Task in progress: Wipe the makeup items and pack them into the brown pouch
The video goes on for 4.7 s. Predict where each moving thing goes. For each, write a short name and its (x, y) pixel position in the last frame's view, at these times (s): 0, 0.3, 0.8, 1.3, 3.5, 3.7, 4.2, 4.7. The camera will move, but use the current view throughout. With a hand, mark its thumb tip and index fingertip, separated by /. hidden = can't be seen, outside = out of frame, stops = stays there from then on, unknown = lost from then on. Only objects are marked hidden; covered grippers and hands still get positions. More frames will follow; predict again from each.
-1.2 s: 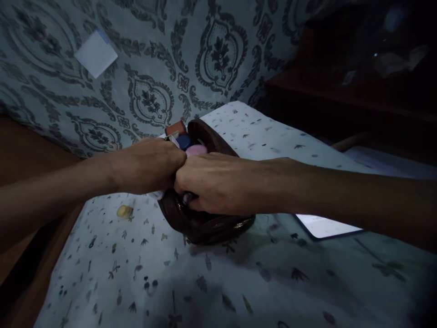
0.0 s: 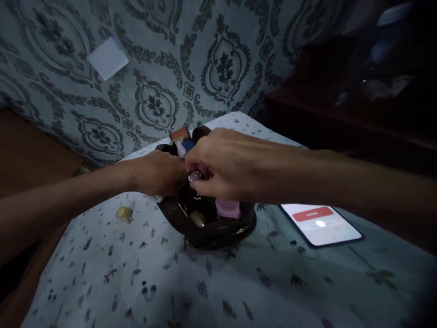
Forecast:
small yellow jar: (124, 213) (124, 213) (124, 213) (124, 213) (124, 213) (124, 213) (136, 220) (150, 228)
white wipe: (155, 197) (153, 197) (150, 199) (148, 199) (137, 218) (115, 223) (129, 231) (128, 239)
small dark bottle with shiny cap: (195, 178) (193, 176) (180, 171) (183, 178) hidden hidden hidden hidden
right hand: (197, 177)/(205, 185) (197, 177)/(198, 178) (185, 175)/(179, 173) (189, 180)/(187, 183) unknown

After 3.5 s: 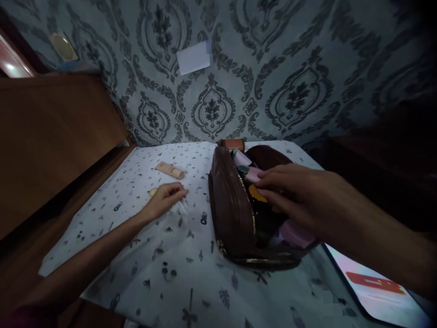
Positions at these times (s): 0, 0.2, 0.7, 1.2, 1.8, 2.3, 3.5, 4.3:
small yellow jar: (152, 192) (152, 192) (164, 203) (178, 217) (186, 209) (192, 211) (195, 216) (188, 217)
white wipe: (179, 204) (152, 199) (165, 211) (169, 219) (174, 213) (174, 227) (177, 213) (178, 210)
left hand: (186, 188)/(182, 198) (160, 184)/(160, 186) (170, 191)/(170, 193) (170, 203)/(178, 209) (176, 205)/(185, 204) (177, 205)/(190, 212) (182, 216)/(188, 206) (167, 210)/(184, 202)

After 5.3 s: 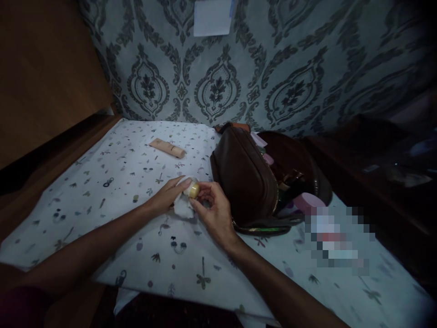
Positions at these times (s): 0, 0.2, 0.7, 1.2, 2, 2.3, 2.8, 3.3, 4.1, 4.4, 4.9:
small yellow jar: (193, 190) (194, 186) (197, 187) (204, 187) (260, 198) (312, 208) (301, 173) (279, 171) (276, 200) stops
white wipe: (182, 203) (186, 191) (185, 191) (194, 189) (198, 191) (210, 191) (237, 212) (224, 215) (219, 215) (218, 213) (198, 176)
left hand: (194, 178)/(193, 188) (195, 181)/(195, 181) (198, 186)/(193, 183) (194, 187)/(194, 178) (186, 190)/(189, 198) (205, 189)/(206, 198) (233, 208)/(228, 221) (221, 207)/(216, 217) (216, 205)/(209, 215) (216, 204)/(208, 215) (194, 173)/(191, 176)
right hand: (191, 199)/(196, 188) (195, 190)/(197, 183) (194, 194)/(199, 187) (201, 193)/(206, 191) (208, 183)/(205, 187) (347, 231)/(325, 195) (313, 175)/(312, 177) (287, 177)/(292, 181) (285, 212)/(280, 202) (312, 186)/(306, 192) (364, 187)/(338, 189)

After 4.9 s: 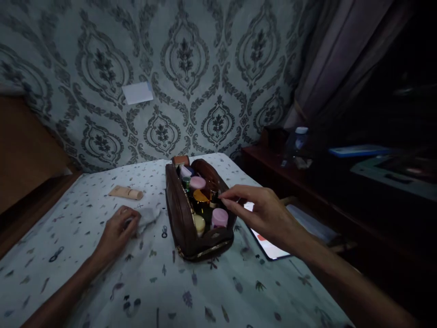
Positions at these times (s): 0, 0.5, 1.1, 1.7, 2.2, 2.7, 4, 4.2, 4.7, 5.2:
beige cosmetic tube: (126, 192) (124, 193) (116, 218) (116, 220) (115, 218) (115, 218) (114, 244) (113, 248) (125, 234) (135, 283)
white wipe: (145, 217) (137, 191) (132, 206) (137, 207) (137, 205) (139, 206) (127, 229) (119, 232) (120, 233) (122, 239)
left hand: (137, 216)/(140, 219) (133, 200)/(137, 194) (125, 226)/(136, 219) (125, 226)/(136, 218) (124, 226)/(135, 217) (123, 226)/(135, 217) (125, 254)/(134, 229) (114, 257)/(123, 233) (124, 246)/(123, 224) (122, 247)/(136, 233)
right hand: (224, 199)/(219, 203) (192, 256)/(187, 258) (175, 160)/(174, 163) (169, 172)/(169, 174) (167, 171)/(173, 171) unknown

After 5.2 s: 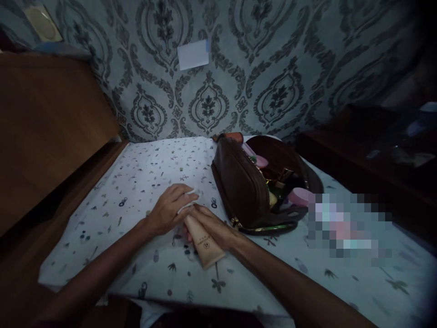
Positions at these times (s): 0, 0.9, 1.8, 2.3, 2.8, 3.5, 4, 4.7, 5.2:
beige cosmetic tube: (203, 240) (193, 231) (199, 233) (197, 239) (198, 234) (195, 233) (197, 234) (197, 235) (200, 236)
white wipe: (188, 200) (167, 218) (177, 200) (168, 213) (166, 209) (165, 213) (165, 208) (163, 213) (162, 211)
left hand: (191, 207)/(198, 198) (177, 183)/(171, 201) (180, 197)/(184, 200) (182, 193)/(173, 207) (172, 205)/(181, 195) (177, 197)/(173, 207) (175, 203)/(179, 202) (175, 201)/(182, 199) (175, 202)/(181, 196)
right hand: (187, 205)/(185, 215) (177, 222)/(181, 221) (179, 221)/(182, 220) (176, 229)/(182, 228) (181, 221)/(180, 220) (177, 226)/(179, 221) (177, 224)/(180, 221) (180, 221)/(180, 222) (187, 211)/(176, 220)

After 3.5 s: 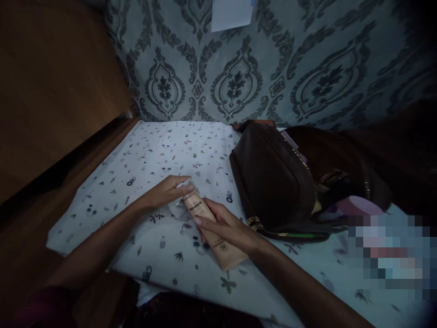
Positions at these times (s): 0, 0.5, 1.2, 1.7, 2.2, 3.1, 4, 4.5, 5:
beige cosmetic tube: (212, 229) (214, 230) (216, 231) (220, 234) (220, 235) (209, 203) (184, 207) (194, 201) (194, 196)
white wipe: (178, 200) (179, 195) (176, 200) (176, 198) (205, 180) (196, 192) (193, 186) (194, 203) (202, 205)
left hand: (195, 185)/(187, 195) (192, 192)/(194, 190) (193, 189)/(198, 187) (192, 190)/(198, 185) (201, 198)/(210, 189) (214, 200)/(209, 183) (181, 187)/(184, 182) (196, 202)/(203, 196) (206, 197)/(204, 190)
right hand: (193, 218)/(193, 211) (194, 215)/(194, 212) (197, 213)/(194, 212) (207, 203)/(190, 210) (203, 195)/(195, 205) (215, 190)/(216, 182) (203, 202)/(206, 192) (207, 200)/(204, 189) (205, 201)/(207, 196)

